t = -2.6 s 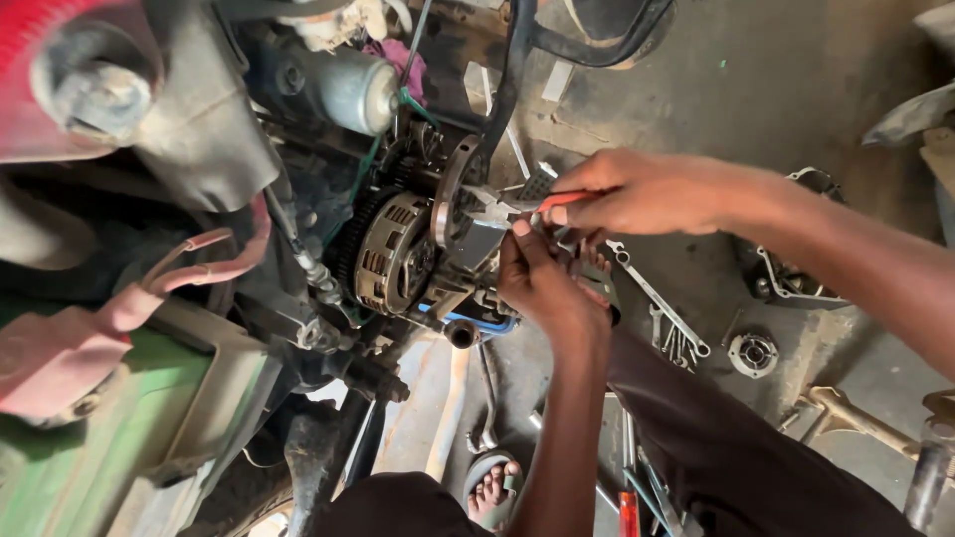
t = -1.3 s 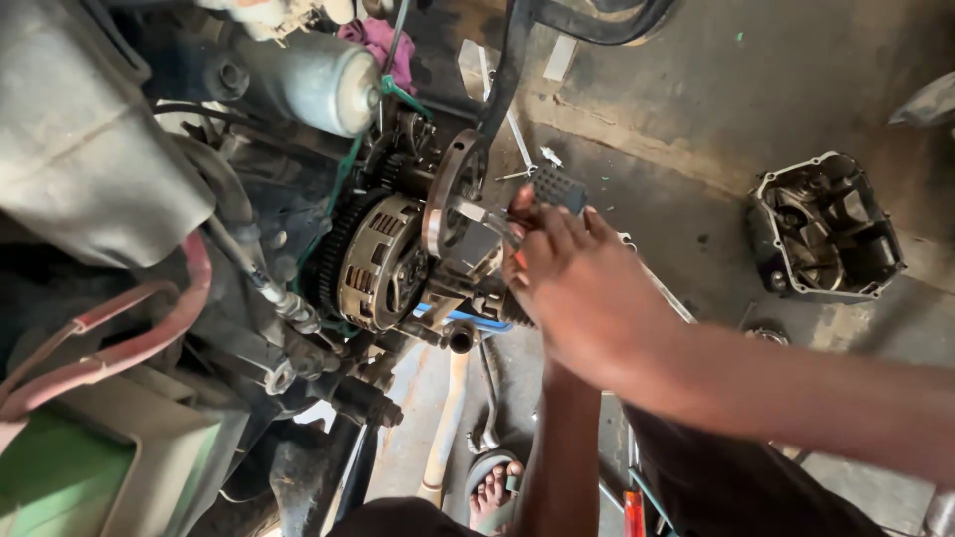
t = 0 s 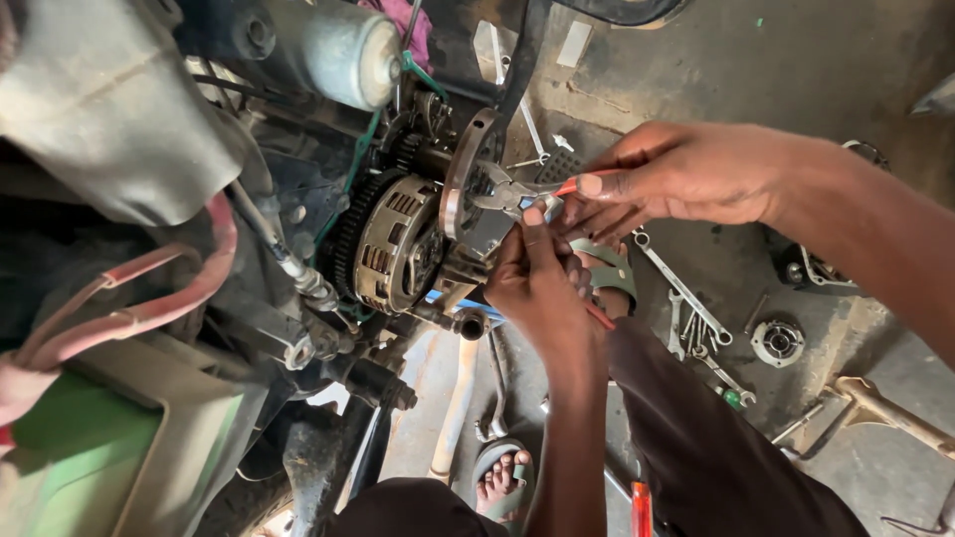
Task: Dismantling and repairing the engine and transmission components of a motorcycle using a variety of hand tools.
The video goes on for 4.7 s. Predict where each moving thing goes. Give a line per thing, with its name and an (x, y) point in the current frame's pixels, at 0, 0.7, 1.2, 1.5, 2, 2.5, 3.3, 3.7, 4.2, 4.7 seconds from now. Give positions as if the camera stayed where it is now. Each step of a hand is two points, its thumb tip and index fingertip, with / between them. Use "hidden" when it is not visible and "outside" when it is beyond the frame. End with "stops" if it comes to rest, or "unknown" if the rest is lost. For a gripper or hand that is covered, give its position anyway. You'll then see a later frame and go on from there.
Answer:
red-handled pliers: (531, 201) (524, 208) (515, 196) (511, 195) (501, 221) (602, 297) (598, 250) (604, 246) (614, 254) (609, 247)
left hand: (530, 210)/(562, 226) (513, 225)/(543, 214) (527, 240)/(544, 212) (517, 234)/(541, 211) (528, 261)/(547, 242) (578, 298)/(592, 279) (562, 337)/(584, 329) (599, 266)/(629, 262) (607, 249)/(643, 255) (603, 253)/(639, 259)
right hand: (589, 182)/(566, 205) (564, 214)/(571, 225) (568, 182)/(549, 193) (561, 183)/(546, 193) (556, 268)/(548, 239) (523, 201)/(519, 185) (463, 176)/(472, 145) (470, 174)/(482, 153) (482, 177)/(488, 150) (473, 176)/(480, 152)

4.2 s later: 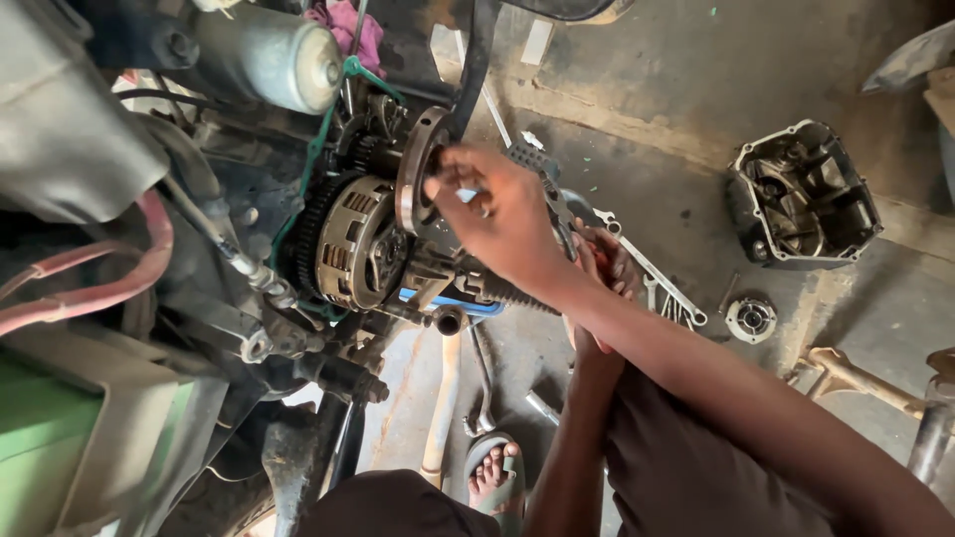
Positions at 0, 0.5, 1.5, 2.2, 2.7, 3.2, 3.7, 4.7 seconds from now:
red-handled pliers: (582, 251) (574, 245) (581, 225) (618, 250) (679, 295) (656, 346) (698, 373) (698, 373)
round metal oil filter rotor: (424, 170) (424, 170) (424, 170) (424, 170) (424, 170) (424, 170) (424, 170) (412, 194)
left hand: (577, 246)/(612, 248) (573, 250)/(609, 253) (592, 244)/(626, 247) (621, 245)/(627, 267) (666, 279)/(649, 294) (641, 309)/(631, 323) (673, 257)/(657, 270) (560, 355)/(560, 349)
right hand: (434, 189)/(438, 161) (426, 189)/(430, 164) (425, 192)/(427, 164) (425, 187)/(430, 183) (437, 202)/(459, 196) (457, 174)/(477, 135) (452, 217)/(471, 181) (435, 230)/(450, 212)

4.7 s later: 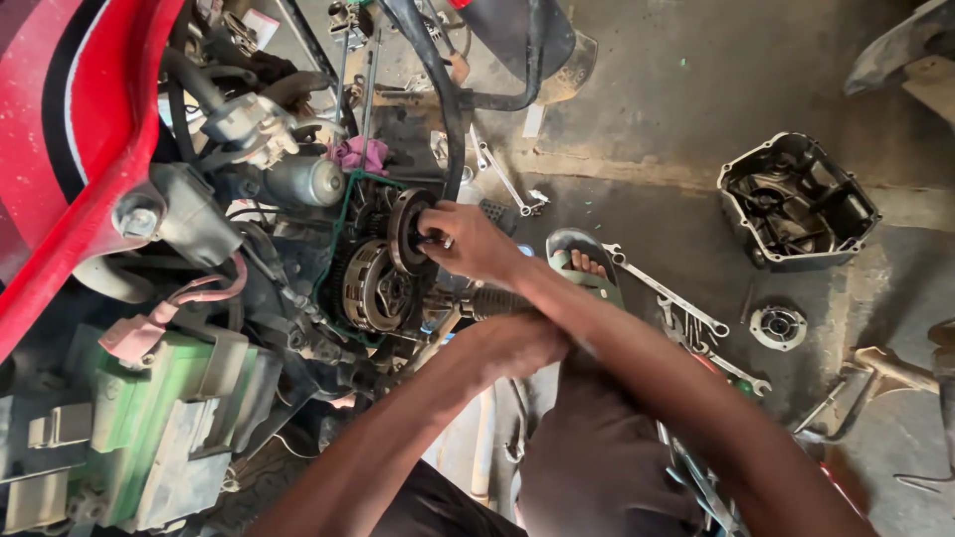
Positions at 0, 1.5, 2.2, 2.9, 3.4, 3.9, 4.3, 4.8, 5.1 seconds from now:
round metal oil filter rotor: (412, 231) (521, 219) (540, 220) (598, 229) (817, 205) (794, 219) (775, 220) (803, 236) (803, 236)
small dark lock nut: hidden (604, 181) (550, 219) hidden hidden hidden hidden hidden hidden
left hand: (556, 348)/(560, 346) (487, 219)/(486, 209) (514, 219)/(515, 211) (539, 220)/(535, 214) (505, 205)/(494, 194) (511, 207)/(499, 197) (513, 260)/(504, 233) (511, 305)/(522, 254) (516, 313)/(504, 275)
right hand: (422, 248)/(429, 235) (603, 196)/(611, 174) (548, 239)/(549, 210) (632, 224)/(616, 231) (824, 218)/(824, 220) (804, 230)/(809, 230) (789, 228)/(795, 229) (834, 335)/(831, 324) (830, 466)/(837, 463)

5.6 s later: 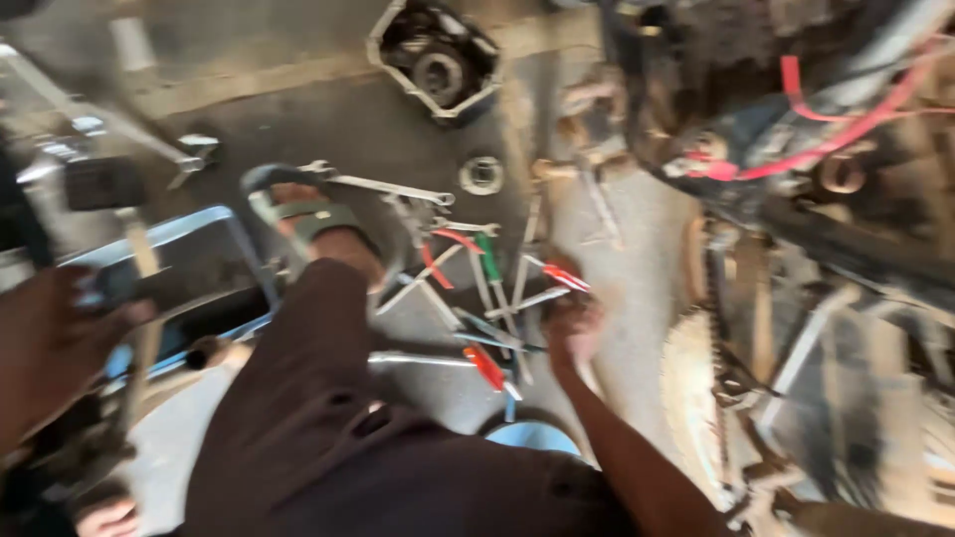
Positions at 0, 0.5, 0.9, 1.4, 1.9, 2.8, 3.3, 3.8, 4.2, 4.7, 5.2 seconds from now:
T-handle socket wrench with dark green handle: (489, 310) (489, 310) (497, 322) (521, 295) (510, 318) (535, 302) (562, 281) (477, 207) (286, 263) (187, 258) (184, 264)
left hand: (149, 312)/(88, 284) (147, 315)/(87, 278) (151, 314)/(87, 280) outside (218, 211)/(215, 208) (106, 319)/(86, 300) (91, 301)/(52, 278) (107, 300)/(64, 278) outside outside outside
right hand: (586, 311)/(599, 303) (468, 367)/(470, 354) (475, 392)/(489, 386) (514, 321)/(523, 309) (518, 364)/(513, 347) (542, 346)/(548, 329) (556, 313)/(552, 288) (502, 236)/(496, 232) (327, 236)/(315, 259) (226, 220)/(212, 245) (228, 220)/(215, 248)

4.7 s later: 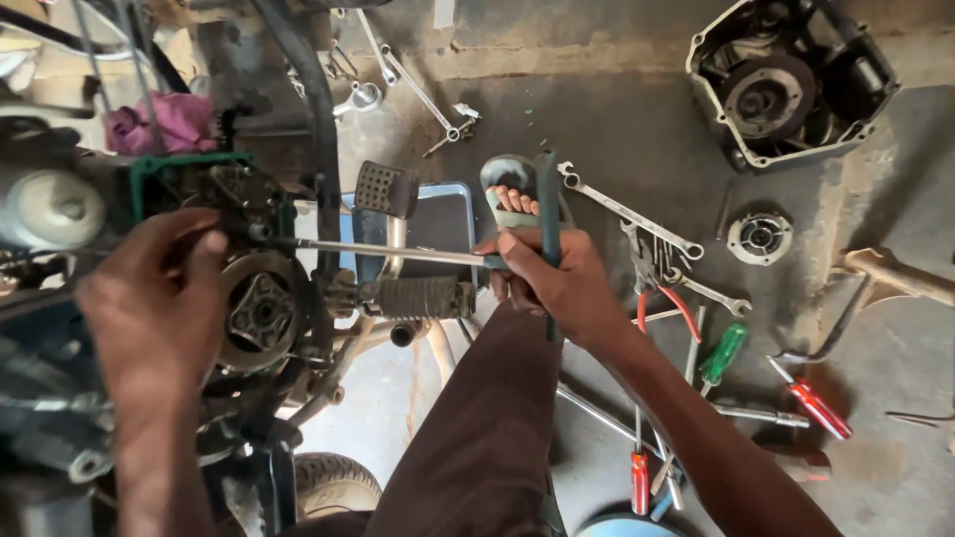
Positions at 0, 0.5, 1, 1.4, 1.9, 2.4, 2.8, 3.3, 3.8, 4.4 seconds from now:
T-handle socket wrench with dark green handle: (448, 258) (444, 265) (440, 278) (369, 293) (376, 272) (369, 265) (389, 269) (395, 204) (482, 160) (348, 306)
left hand: (213, 234)/(206, 210) (211, 257)/(199, 235) (234, 268)/(227, 237) (584, 143)/(515, 147) (523, 102)/(523, 149) (523, 108)/(525, 135) (520, 112)/(523, 141) (521, 28)/(538, 75) (559, 9)/(574, 50) (466, 257)/(459, 237)
right hand: (507, 238)/(479, 256) (509, 240)/(481, 262) (506, 249)/(489, 275) (463, 288)/(465, 266) (451, 321)/(476, 292) (451, 313)/(474, 282) (419, 326)/(453, 263) unknown

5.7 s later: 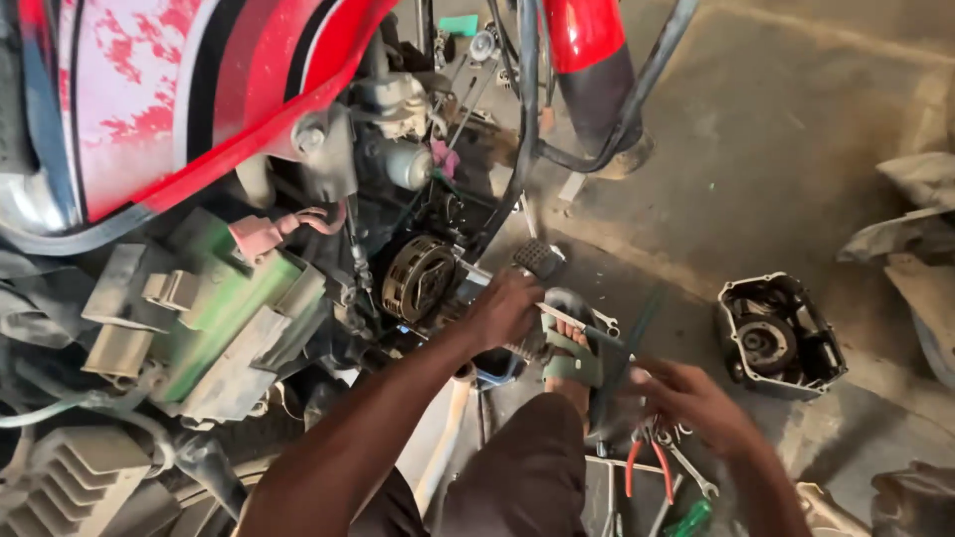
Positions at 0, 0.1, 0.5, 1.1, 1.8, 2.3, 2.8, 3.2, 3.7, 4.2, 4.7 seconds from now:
T-handle socket wrench with dark green handle: (558, 313) (561, 320) (549, 304) (565, 310) (559, 317) (548, 317) (560, 319) (561, 321) (597, 340) (664, 428) (675, 478)
left hand: (531, 314)/(538, 305) (533, 314)/(539, 305) (582, 335)/(586, 325) (560, 318)/(564, 309) (541, 316)/(548, 309) (520, 309)/(531, 302) (499, 295)/(498, 282) (483, 294)/(484, 288) (525, 280)/(520, 278) (614, 324)/(618, 315) (733, 364)/(734, 366)
right hand: (640, 379)/(628, 378) (623, 378)/(617, 350) (643, 338)/(664, 295) (662, 388)/(659, 379) (653, 391)/(659, 385) (613, 388)/(612, 352) (607, 353)/(600, 327) (606, 354)/(601, 330) (650, 392)/(650, 372) (692, 508)/(689, 497) outside/(692, 530)

